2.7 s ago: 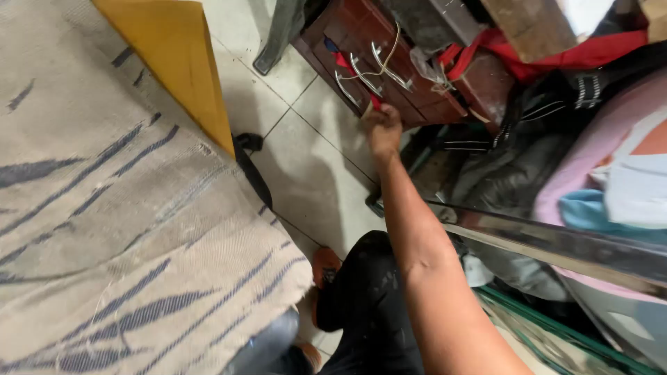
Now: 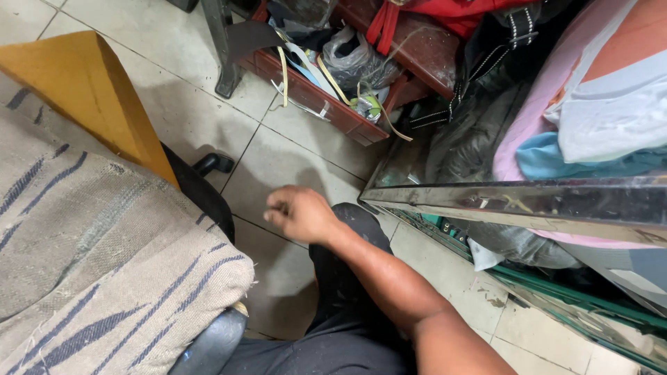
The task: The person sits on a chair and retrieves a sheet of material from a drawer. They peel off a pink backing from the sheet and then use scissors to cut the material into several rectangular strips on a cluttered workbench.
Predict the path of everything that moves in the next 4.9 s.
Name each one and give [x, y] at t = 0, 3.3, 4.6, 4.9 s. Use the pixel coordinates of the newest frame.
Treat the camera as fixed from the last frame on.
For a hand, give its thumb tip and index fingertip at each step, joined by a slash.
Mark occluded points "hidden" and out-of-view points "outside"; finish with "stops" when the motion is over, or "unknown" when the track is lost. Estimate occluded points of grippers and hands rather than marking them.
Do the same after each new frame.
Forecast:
right hand: [269, 212]/[270, 203] [405, 129]/[404, 122] unknown

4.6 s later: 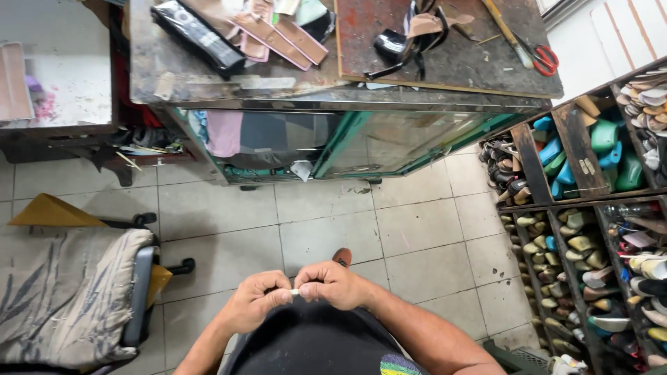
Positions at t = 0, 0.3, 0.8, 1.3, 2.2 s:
thin cream strip: [295, 293] [367, 258] [395, 208] [394, 85] [404, 17]
wrinkled pink-edged tan strap: [269, 40] [269, 40] [269, 40] [269, 40] [292, 59]
left hand: [292, 292]/[286, 300] [359, 258]/[356, 266] [389, 209]/[385, 212] [285, 39]/[279, 34] [285, 20]/[277, 8]
right hand: [301, 289]/[301, 294] [375, 253]/[370, 260] [402, 206]/[401, 214] [403, 85]/[398, 85] [416, 17]/[409, 16]

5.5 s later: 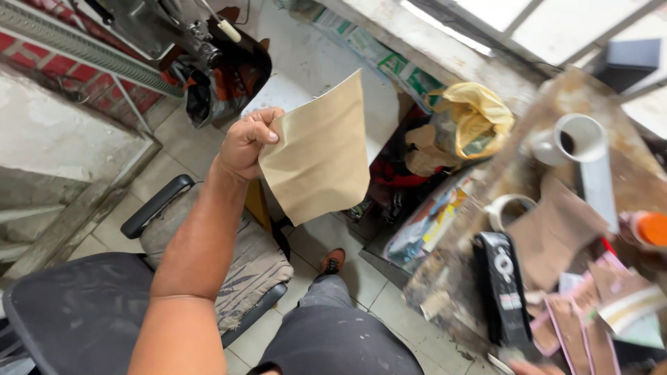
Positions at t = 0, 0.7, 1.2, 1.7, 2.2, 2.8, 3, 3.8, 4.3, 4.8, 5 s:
thin cream strip: [500, 365] outside outside outside outside hidden hidden outside outside outside outside
white sheet with tan strips: [318, 151] outside outside outside outside outside outside outside outside outside outside
wrinkled pink-edged tan strap: hidden hidden [563, 329] [563, 329] [563, 329] [563, 329] [563, 329] [563, 329] [563, 329] [563, 329] [562, 309]
left hand: [274, 138]/[274, 135] outside outside outside outside outside outside outside outside outside outside/[623, 359]
right hand: [504, 373]/[503, 357] outside outside outside outside outside outside outside outside outside outside

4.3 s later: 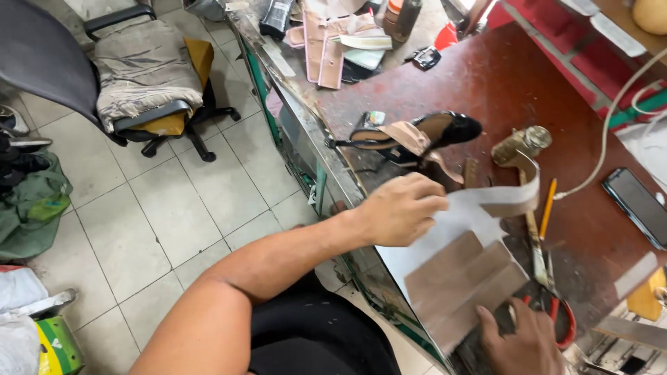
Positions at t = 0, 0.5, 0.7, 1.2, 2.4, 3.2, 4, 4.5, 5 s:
thin cream strip: [456, 271] [428, 217] [415, 194] [390, 181] [351, 164] [320, 98] [219, 132] [220, 36] [270, 54]
white sheet with tan strips: [456, 269] [445, 249] [439, 261] stops
worn tan strap with black and pink underside: [297, 36] [297, 36] [297, 36] [295, 34] [318, 10] [279, 66] [246, 79] outside outside
pink backing strip: hidden hidden hidden hidden outside [278, 59] [247, 74] [244, 0] outside
pink-edged tan strap with a hole: [331, 63] [331, 63] [331, 63] [326, 81] [323, 86] stops
wrinkled pink-edged tan strap: [314, 47] [314, 47] [312, 32] [313, 28] [329, 14] stops
left hand: [432, 211]/[444, 204] [305, 67]/[305, 62] [323, 72]/[321, 37] [323, 64]/[335, 38] outside [244, 41]/[247, 36] [228, 76]/[230, 59] outside outside
right hand: [482, 309]/[511, 300] [441, 238]/[477, 236] [390, 182]/[413, 175] [368, 167]/[390, 166] [321, 156]/[330, 148] [286, 103]/[287, 109] [250, 96]/[248, 94] [250, 15]/[246, 15] [316, 28]/[315, 26]

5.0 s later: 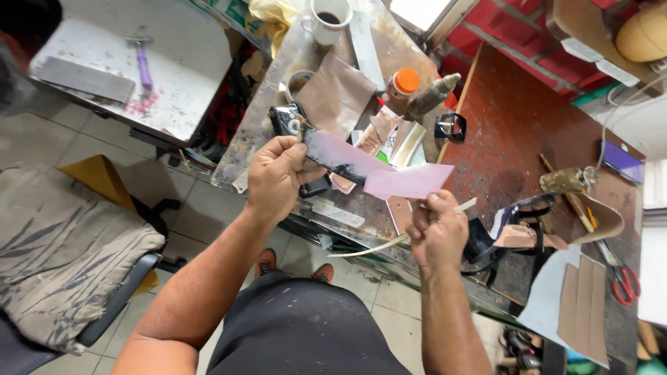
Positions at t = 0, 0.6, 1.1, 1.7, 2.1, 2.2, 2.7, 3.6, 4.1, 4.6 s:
thin cream strip: [394, 242] [412, 242] [393, 228] [399, 260] [445, 177] [445, 181] [446, 202] [443, 199] [440, 205] [434, 223]
worn tan strap with black and pink underside: [339, 161] [380, 190] [384, 201] [376, 185] [390, 194] [399, 177] [407, 188] [405, 186] [402, 192] [392, 184]
pink backing strip: [401, 180] [384, 214] [378, 227] [376, 208] [377, 237] [380, 230] [373, 237] [371, 235] [375, 241] [355, 240]
left hand: [305, 145]/[304, 147] [366, 170]/[362, 171] [395, 163]/[385, 193] [372, 144]/[373, 172] [400, 156]/[392, 163] [401, 175]/[391, 162] [397, 196]/[403, 193] [393, 196]/[394, 191] [388, 196]/[386, 202] [379, 201]/[383, 180]
right hand: [432, 198]/[431, 197] [398, 185]/[401, 180] [397, 200]/[395, 199] [392, 229]/[383, 223] [397, 196]/[407, 172] [404, 191]/[417, 170] [402, 200]/[419, 186] [400, 197]/[415, 187] [400, 203]/[415, 194] [451, 174]/[467, 165]

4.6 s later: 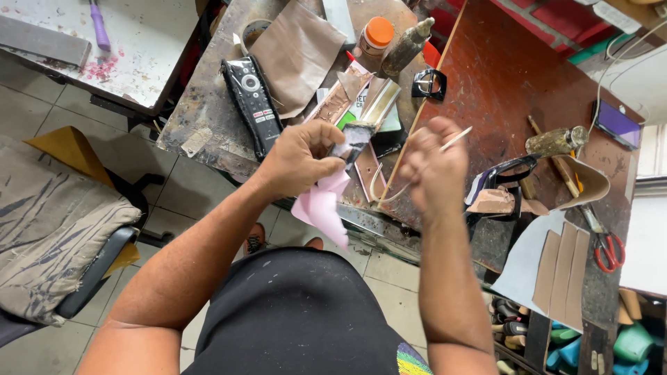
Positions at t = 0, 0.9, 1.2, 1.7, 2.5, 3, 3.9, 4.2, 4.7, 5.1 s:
thin cream strip: [401, 187] [424, 118] stops
worn tan strap with black and pink underside: [351, 144] [379, 157] [376, 174] [387, 208] [396, 239] [504, 295] [553, 287] [577, 277] [561, 276] [564, 277]
pink backing strip: [323, 208] [333, 185] [343, 147] [373, 174] [410, 208] [436, 232] stops
left hand: [337, 163]/[342, 140] [340, 155]/[342, 125] [364, 200]/[355, 156] [326, 126]/[325, 123] [347, 99]/[345, 94] [452, 268]/[457, 244] [551, 272]/[549, 263] [578, 260]/[579, 251] [554, 259]/[552, 242] [553, 260]/[551, 239]
right hand: [417, 131]/[435, 122] [389, 161]/[400, 144] [390, 191]/[405, 173] [395, 243]/[408, 230] [410, 275]/[421, 266] [485, 329]/[490, 332] [546, 318]/[555, 314] [576, 303]/[578, 300] [562, 306]/[562, 299] [568, 322]/[566, 313]

